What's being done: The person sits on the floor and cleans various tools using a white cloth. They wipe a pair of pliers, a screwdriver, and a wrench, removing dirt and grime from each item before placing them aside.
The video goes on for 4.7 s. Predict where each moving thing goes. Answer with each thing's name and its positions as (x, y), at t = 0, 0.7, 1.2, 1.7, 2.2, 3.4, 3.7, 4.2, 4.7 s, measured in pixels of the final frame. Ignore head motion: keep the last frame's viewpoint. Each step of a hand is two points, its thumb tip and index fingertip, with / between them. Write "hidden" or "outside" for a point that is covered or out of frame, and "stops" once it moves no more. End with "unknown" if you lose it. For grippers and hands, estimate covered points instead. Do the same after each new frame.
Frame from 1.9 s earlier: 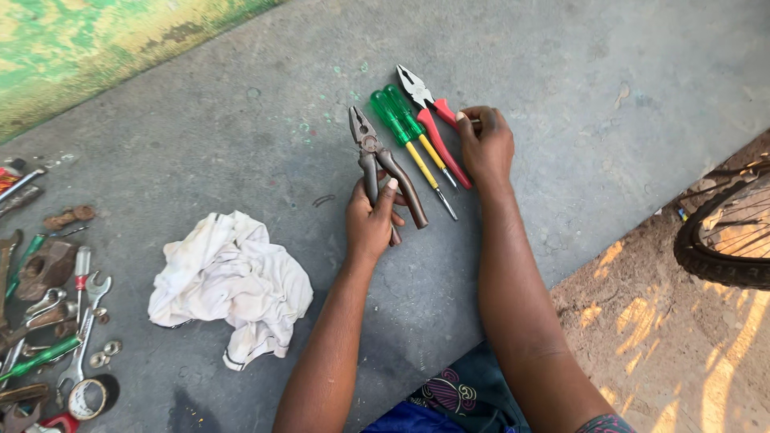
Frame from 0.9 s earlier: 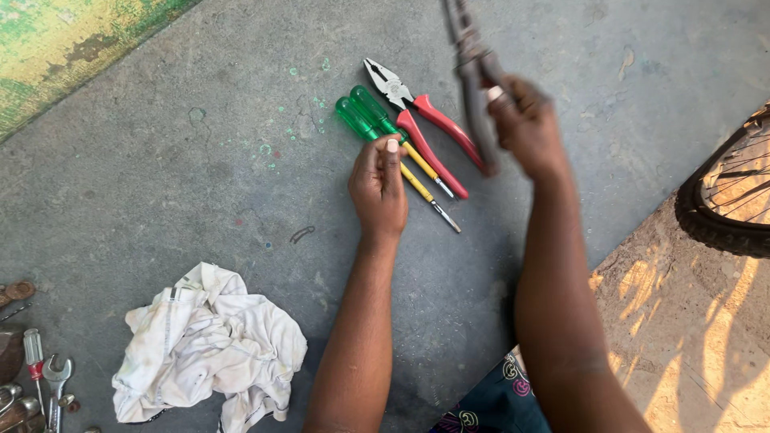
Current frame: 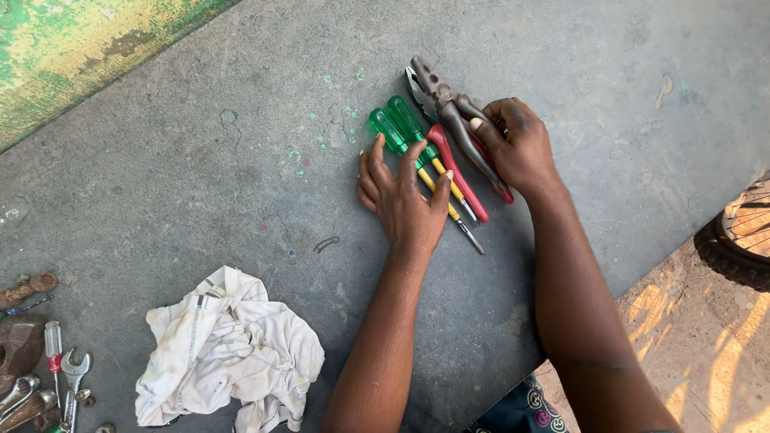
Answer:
left hand: (451, 173)/(421, 143) (457, 182)/(434, 140) (456, 177)/(434, 137) (449, 176)/(432, 138) (456, 174)/(428, 137) (466, 179)/(432, 137) (459, 175)/(429, 137) (450, 183)/(427, 135) (453, 183)/(428, 137)
right hand: (474, 124)/(486, 116) (464, 136)/(484, 131) (465, 133)/(483, 128) (463, 137)/(483, 131) (480, 116)/(478, 122) (462, 127)/(461, 106) (482, 110)/(470, 105) (475, 124)/(465, 113) (472, 128)/(464, 114)

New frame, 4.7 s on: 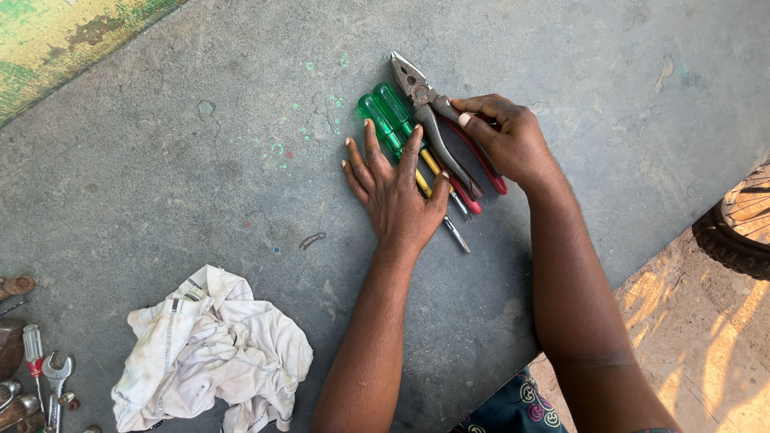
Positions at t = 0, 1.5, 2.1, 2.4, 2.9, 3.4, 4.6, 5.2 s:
clear-handled screwdriver with red collar: (35, 366) (35, 366) (35, 366) (35, 366) (35, 366) (35, 366) (55, 326) (89, 320)
left hand: (445, 177)/(419, 130) (400, 171)/(354, 127) (164, 305)/(86, 292) (78, 354)/(16, 357) (35, 388)/outside (107, 355)/(25, 361) (73, 320)/(46, 326) (98, 301)/(121, 291)
right hand: (464, 120)/(457, 106) (473, 143)/(459, 137) (218, 304)/(215, 259) (138, 334)/(132, 303) (136, 315)/(145, 302) (133, 306)/(144, 296) (125, 306)/(137, 296) (211, 177)/(208, 177)

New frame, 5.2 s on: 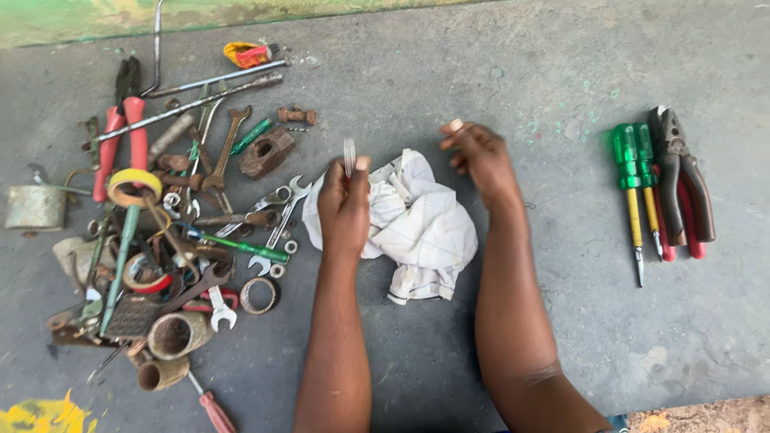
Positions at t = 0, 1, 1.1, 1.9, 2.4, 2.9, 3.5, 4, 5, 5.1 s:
white cloth: (407, 224) (423, 188) (417, 188) (392, 199) (397, 196) (389, 194) (394, 193) (401, 198) (408, 197) (407, 196)
clear-handled screwdriver with red collar: (350, 168) (388, 151) (386, 145) (395, 152) (401, 156) (382, 146) (379, 149) (388, 151) (405, 154) (401, 153)
left hand: (360, 161)/(365, 166) (386, 169)/(399, 177) (383, 169)/(396, 165) (386, 167)/(395, 174) (396, 172)/(403, 183) (379, 162)/(387, 172) (381, 165)/(389, 176) (394, 167)/(402, 173) (403, 174)/(402, 179) (399, 171)/(398, 178)
right hand: (458, 128)/(447, 130) (488, 118)/(460, 118) (482, 120)/(456, 114) (406, 149)/(407, 133) (424, 140)/(410, 146) (409, 150)/(409, 126) (415, 152)/(415, 134) (417, 152)/(413, 145) (448, 140)/(437, 136) (446, 141)/(436, 137)

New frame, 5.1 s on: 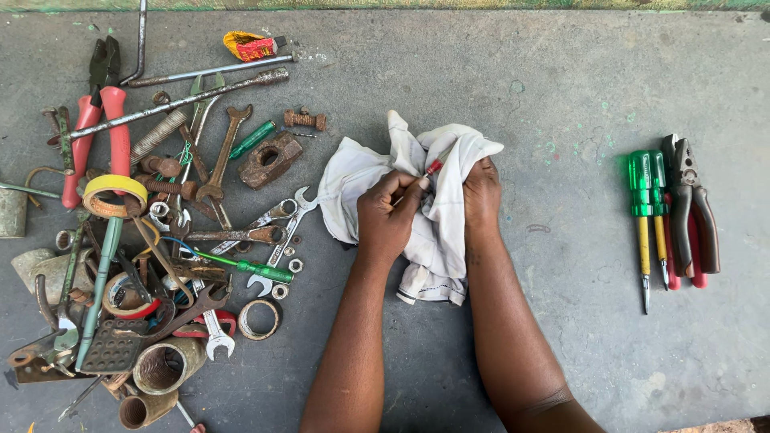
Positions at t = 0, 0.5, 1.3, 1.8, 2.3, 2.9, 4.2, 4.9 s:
white cloth: (431, 210) (432, 211) (442, 210) (416, 209) (430, 207) (420, 207) (402, 212) (396, 215)
clear-handled screwdriver with red collar: (433, 167) (434, 168) (442, 152) (447, 141) (436, 168) (419, 155) (351, 155) (358, 160)
left hand: (425, 183)/(422, 190) (420, 182)/(419, 195) (442, 203)/(438, 209) (407, 170)/(406, 184) (419, 177)/(420, 192) (378, 162)/(382, 179) (364, 159)/(367, 159) (367, 159)/(370, 156)
right hand: (471, 150)/(461, 145) (473, 153)/(462, 142) (500, 156)/(479, 152) (430, 169)/(426, 157) (481, 148)/(481, 137) (450, 151)/(447, 143) (409, 187)/(408, 168) (401, 178)/(408, 158)

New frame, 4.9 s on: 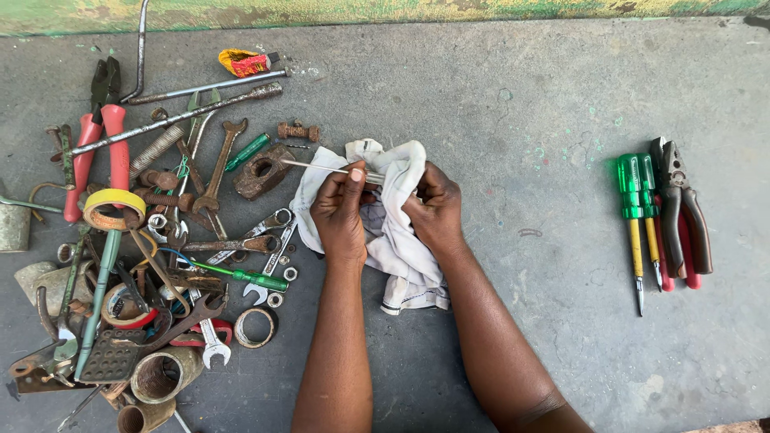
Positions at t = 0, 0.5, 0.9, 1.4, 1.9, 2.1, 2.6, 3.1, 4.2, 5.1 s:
white cloth: (389, 226) (400, 221) (392, 225) (402, 223) (402, 224) (401, 224) (399, 224) (401, 223) (403, 229) (421, 215)
clear-handled screwdriver with red collar: (349, 173) (368, 177) (351, 171) (365, 168) (370, 168) (368, 172) (362, 174) (365, 172) (378, 178) (357, 158)
left hand: (357, 172)/(361, 169) (379, 185)/(374, 169) (370, 179)/(369, 170) (382, 179)/(380, 153) (373, 177)/(381, 166) (374, 179)/(377, 172) (370, 176)/(373, 162) (363, 175)/(362, 160) (397, 192)/(387, 172) (368, 175)/(379, 152)
right hand: (392, 189)/(398, 170) (418, 175)/(414, 167) (398, 190)/(401, 174) (414, 176)/(413, 168) (418, 175)/(416, 166) (418, 175)/(415, 167) (412, 179)/(411, 167) (411, 179)/(410, 166) (412, 183)/(406, 177) (472, 167)/(459, 156)

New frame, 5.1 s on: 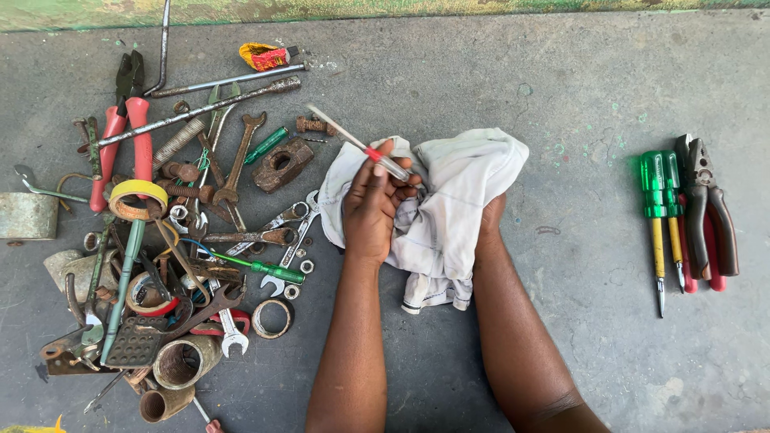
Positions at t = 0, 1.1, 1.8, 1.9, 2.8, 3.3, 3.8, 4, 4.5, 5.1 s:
white cloth: (433, 210) (429, 211) (430, 210) (429, 211) (413, 219) (409, 221) (401, 241) stops
clear-handled screwdriver with red collar: (371, 153) (433, 160) (418, 158) (405, 154) (347, 164) (340, 175) (341, 186) (341, 185) (339, 171) (358, 160)
left hand: (381, 169)/(392, 146) (405, 175)/(407, 166) (393, 174)/(384, 164) (371, 166)/(363, 153) (317, 169)/(302, 153) (304, 170)/(294, 153) (320, 168)/(301, 152) (320, 168)/(300, 153) (307, 167)/(293, 151) (371, 170)/(364, 149)
right hand: (485, 163)/(472, 152) (469, 160)/(466, 150) (469, 159)/(468, 149) (469, 156)/(468, 147) (421, 180)/(421, 171) (412, 193)/(414, 178) (397, 223)/(391, 210) (394, 227)/(386, 208) (391, 207)/(390, 201) (394, 202)/(393, 199)

